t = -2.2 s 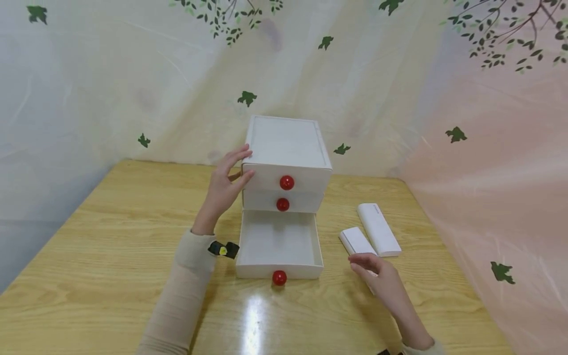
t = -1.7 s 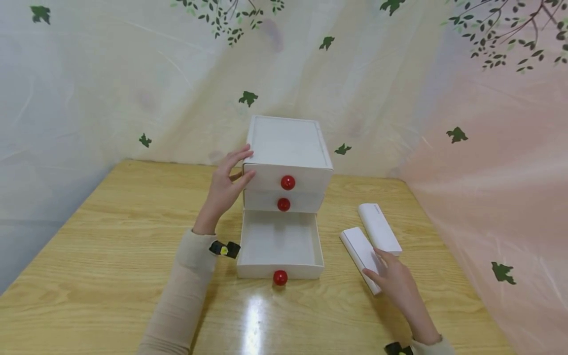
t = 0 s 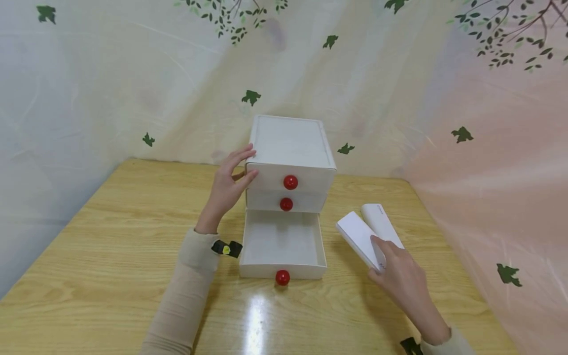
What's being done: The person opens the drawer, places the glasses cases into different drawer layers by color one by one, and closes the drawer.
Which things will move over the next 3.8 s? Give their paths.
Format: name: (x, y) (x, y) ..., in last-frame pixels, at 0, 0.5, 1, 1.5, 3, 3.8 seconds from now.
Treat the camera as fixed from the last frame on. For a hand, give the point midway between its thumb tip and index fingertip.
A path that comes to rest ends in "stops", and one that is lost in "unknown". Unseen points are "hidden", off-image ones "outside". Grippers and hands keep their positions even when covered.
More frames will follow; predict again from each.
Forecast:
white flat rectangular glasses case: (366, 244) (352, 246) (322, 246) (300, 237) (279, 234) (279, 224)
right hand: (374, 253) (364, 257) (336, 254) (314, 243) (289, 238) (289, 228)

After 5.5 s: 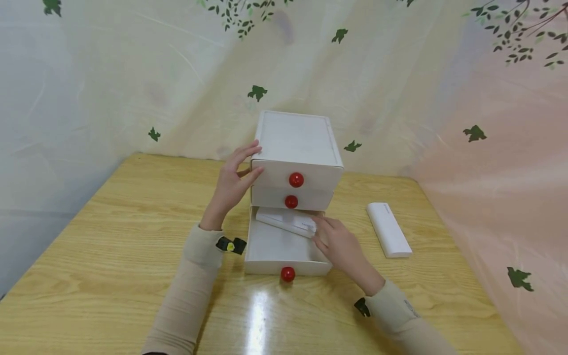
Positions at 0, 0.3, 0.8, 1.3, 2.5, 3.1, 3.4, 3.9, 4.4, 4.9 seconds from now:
white rounded glasses case: (390, 229) (390, 229) (390, 229) (390, 229) (389, 229) (371, 237) (366, 238) (344, 239) (317, 238) (290, 240)
right hand: (312, 227) (332, 222) (360, 219) (379, 218) (388, 226) (372, 237) (370, 241) (350, 244) (323, 241) (297, 243)

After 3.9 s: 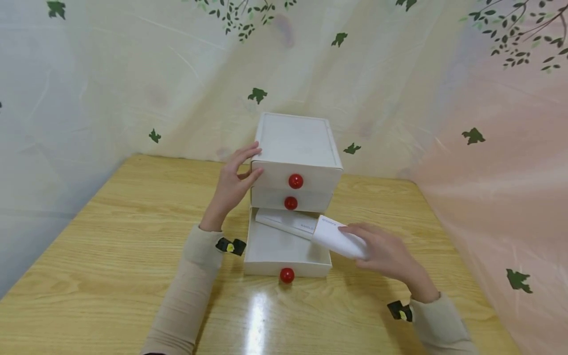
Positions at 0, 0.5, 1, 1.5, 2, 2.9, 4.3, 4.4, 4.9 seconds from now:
white rounded glasses case: (343, 241) (316, 239) (290, 241) (281, 241) (283, 244) stops
right hand: (349, 245) (322, 242) (296, 244) (285, 245) (284, 247) (291, 242) (296, 286) (295, 286) (291, 285)

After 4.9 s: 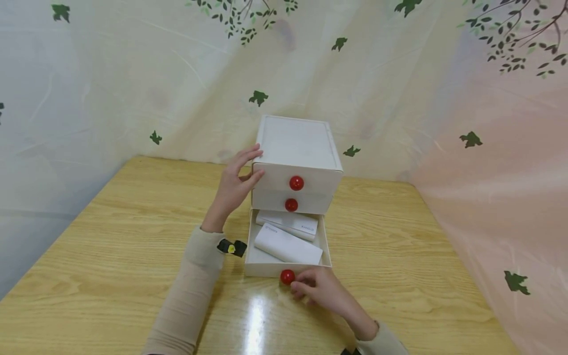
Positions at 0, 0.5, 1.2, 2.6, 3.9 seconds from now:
white plastic drawer with red knob: (288, 263) (287, 263) (285, 254) (286, 232) (287, 220)
right hand: (291, 286) (289, 283) (286, 271) (286, 245) (288, 230)

